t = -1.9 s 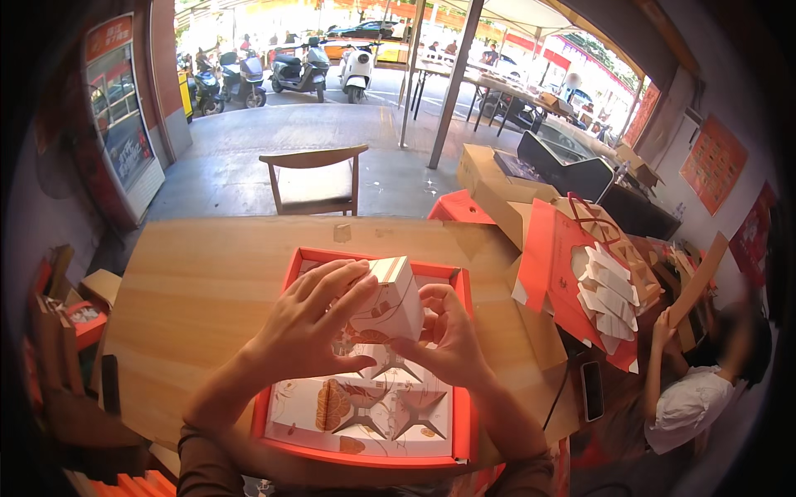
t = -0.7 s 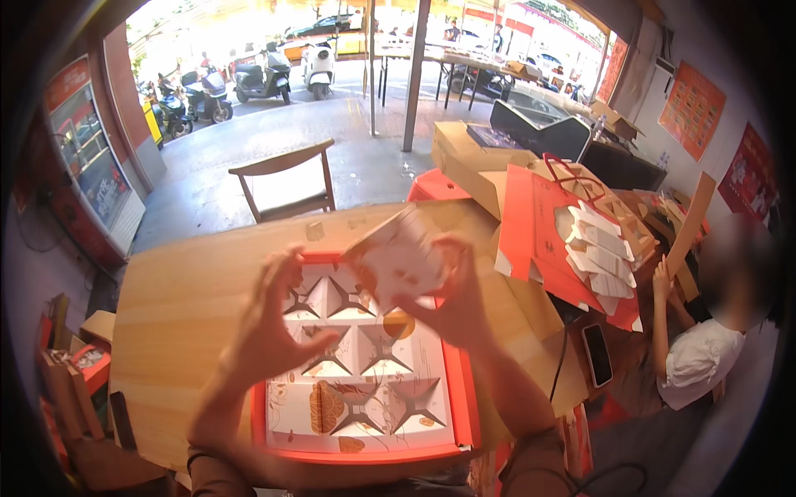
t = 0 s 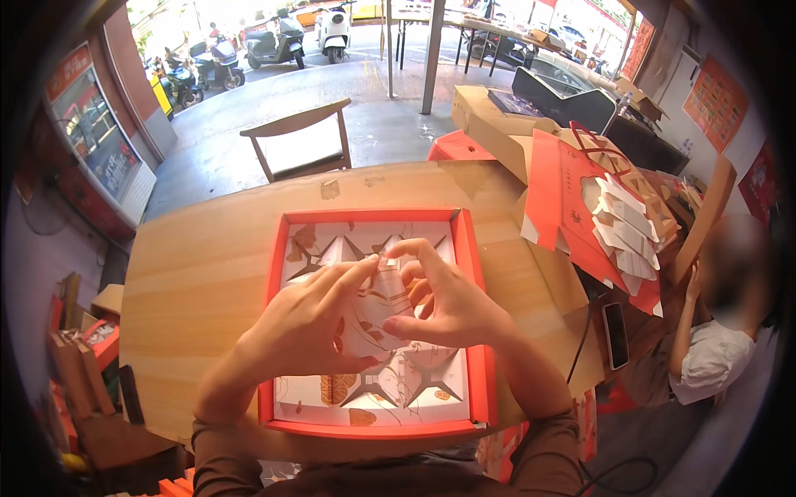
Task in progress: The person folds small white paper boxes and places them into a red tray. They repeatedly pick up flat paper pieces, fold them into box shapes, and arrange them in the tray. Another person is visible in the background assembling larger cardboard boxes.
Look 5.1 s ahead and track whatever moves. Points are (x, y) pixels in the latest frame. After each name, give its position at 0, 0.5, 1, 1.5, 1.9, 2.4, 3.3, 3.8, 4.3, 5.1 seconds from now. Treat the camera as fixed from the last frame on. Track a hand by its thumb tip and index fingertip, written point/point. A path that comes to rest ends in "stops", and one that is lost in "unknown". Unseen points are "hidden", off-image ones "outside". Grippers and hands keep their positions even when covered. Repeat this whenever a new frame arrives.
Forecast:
small white paper box with mooncake print: (377, 311) (374, 321) (382, 383) (381, 379) (382, 378) (383, 379) (380, 380) (379, 382) (373, 380) (369, 380)
small white paper box with gold patch: hidden hidden hidden hidden hidden hidden hidden hidden (625, 266) (620, 247)
left hand: (370, 358)/(374, 258) (357, 350)/(384, 269) (353, 413)/(385, 365) (357, 414)/(376, 368) (370, 416)/(395, 370) (372, 413)/(400, 370) (370, 413)/(407, 370) (371, 401)/(370, 373) (356, 384)/(365, 361) (240, 213)/(243, 209)
right hand: (388, 323)/(394, 264) (394, 323)/(396, 280) (395, 299)/(405, 285) (427, 364)/(428, 351) (425, 369)/(429, 356) (420, 369)/(426, 354) (417, 370)/(424, 354) (420, 370)/(420, 350) (419, 368)/(419, 347) (581, 218)/(609, 201)

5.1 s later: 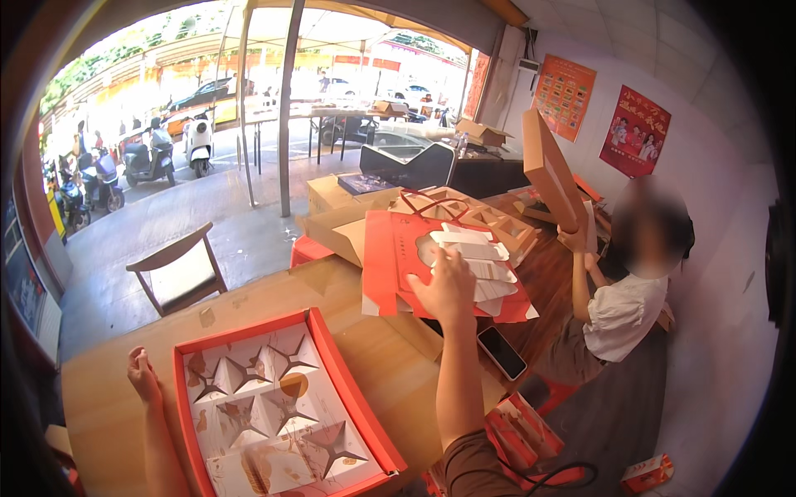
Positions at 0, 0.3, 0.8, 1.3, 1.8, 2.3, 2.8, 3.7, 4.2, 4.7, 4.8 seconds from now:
small white paper box with gold patch: (461, 284) (461, 279) (450, 262) (260, 400) (236, 370) (240, 367) (247, 384) (240, 366) (240, 371) (242, 381) (240, 379)
left hand: (142, 351)/(144, 347) (150, 353)/(148, 348) (152, 352)/(151, 347) (213, 418)/(202, 350) (243, 394)/(235, 361) (271, 407)/(240, 353) (270, 416)/(229, 358) (218, 390)/(167, 335) (234, 397)/(203, 343) (252, 404)/(218, 345) (252, 404)/(217, 348)
right hand: (412, 279)/(433, 253) (447, 294)/(453, 276) (432, 257)/(433, 256) (277, 365)/(273, 358) (270, 352)/(269, 330) (263, 403)/(255, 350) (267, 405)/(259, 346) (258, 383)/(245, 351) (261, 388)/(256, 333) (269, 391)/(262, 333) (269, 392)/(264, 336)

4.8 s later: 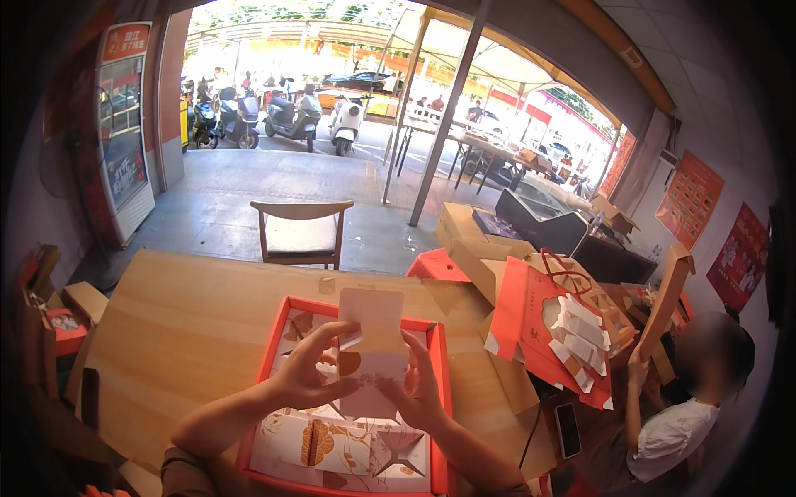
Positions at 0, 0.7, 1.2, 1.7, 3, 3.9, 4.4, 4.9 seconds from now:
small white paper box with gold patch: (372, 360) (378, 372) (360, 381) (376, 378) (362, 379) (369, 378) (375, 369) (382, 372)
left hand: (357, 384)/(352, 321) (357, 397)/(360, 370) (344, 399)/(342, 391) (349, 400)/(351, 373) (330, 372)/(314, 319) (337, 374)/(343, 345) (337, 352)/(364, 332) (357, 371)/(380, 340)
right hand: (380, 382)/(401, 331) (380, 392)/(402, 362) (368, 406)/(389, 366) (371, 409)/(394, 354) (371, 398)/(389, 345) (364, 396)/(389, 337) (376, 402)/(401, 346) (379, 398)/(404, 350)

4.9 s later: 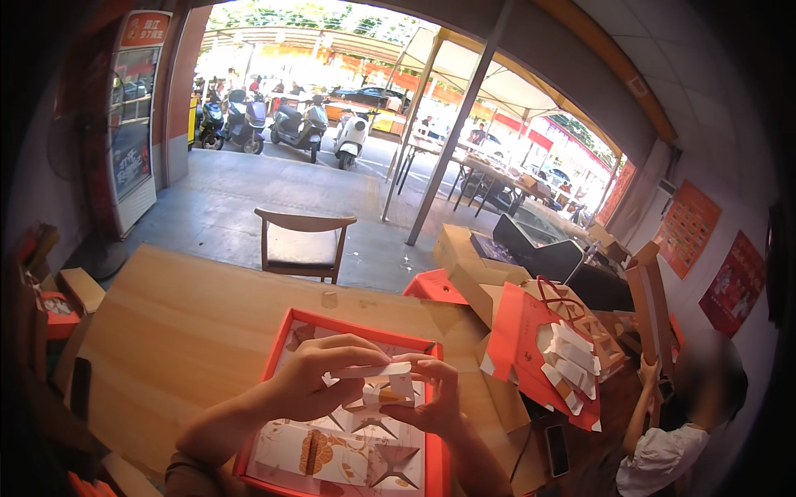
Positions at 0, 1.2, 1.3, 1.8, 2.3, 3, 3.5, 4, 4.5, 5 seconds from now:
small white paper box with gold patch: (384, 386) (389, 381) (388, 382) (398, 398) (377, 350) (369, 380) (374, 380) (379, 371) (368, 370) (376, 364)
left hand: (362, 384)/(387, 355) (382, 401)/(407, 383) (380, 404)/(410, 379) (358, 403)/(406, 378) (362, 377)/(355, 319) (358, 353)/(366, 342) (358, 377)/(382, 363) (361, 405)/(378, 323) (352, 396)/(373, 321) (348, 392)/(376, 325)
right hand: (378, 411)/(405, 366) (380, 402)/(405, 360) (381, 398)/(399, 360) (410, 360)/(395, 351) (385, 374)/(408, 330) (364, 393)/(406, 333) (375, 382)/(392, 348) (410, 355)/(389, 340) (376, 389)/(391, 331) (392, 380)/(391, 332)

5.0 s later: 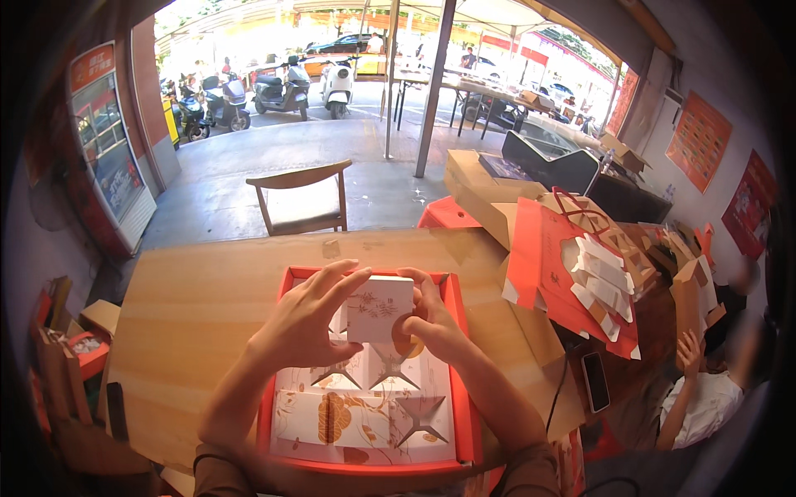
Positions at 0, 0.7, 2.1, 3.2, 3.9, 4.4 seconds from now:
small white paper box with gold patch: (381, 311) (375, 350) (407, 365) (408, 365) (395, 366) (394, 373)
left hand: (357, 348)/(368, 268) (359, 381)/(382, 319) (384, 385)/(420, 339) (386, 389)/(423, 342) (389, 391)/(408, 345) (299, 349)/(316, 303)
right hand: (403, 326)/(395, 271) (391, 315)/(397, 279) (396, 309)/(396, 297) (415, 288)/(408, 273) (413, 283)/(416, 267) (463, 256)/(477, 240)

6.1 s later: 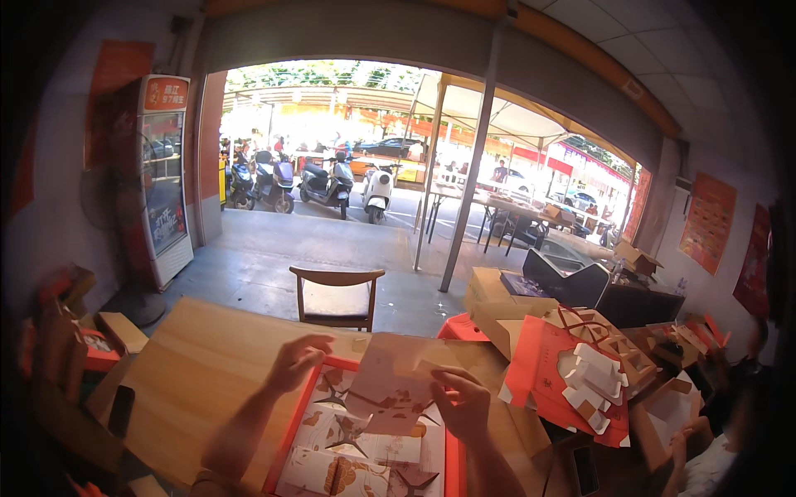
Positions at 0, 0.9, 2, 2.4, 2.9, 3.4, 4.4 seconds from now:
small white paper box with brown motifs: (392, 385) (378, 385) (393, 380) (385, 389) (382, 392) (378, 402) (383, 397)
left hand: (321, 358)/(328, 344) (390, 409)/(374, 349) (386, 414)/(376, 379) (366, 392)/(362, 358) (377, 411)/(372, 373) (359, 407)/(367, 385) (376, 410)/(390, 388)
right hand: (434, 386)/(435, 371) (373, 432)/(401, 371) (379, 418)/(424, 369) (393, 411)/(413, 369) (390, 420)/(407, 380) (383, 423)/(401, 387) (387, 416)/(402, 386)

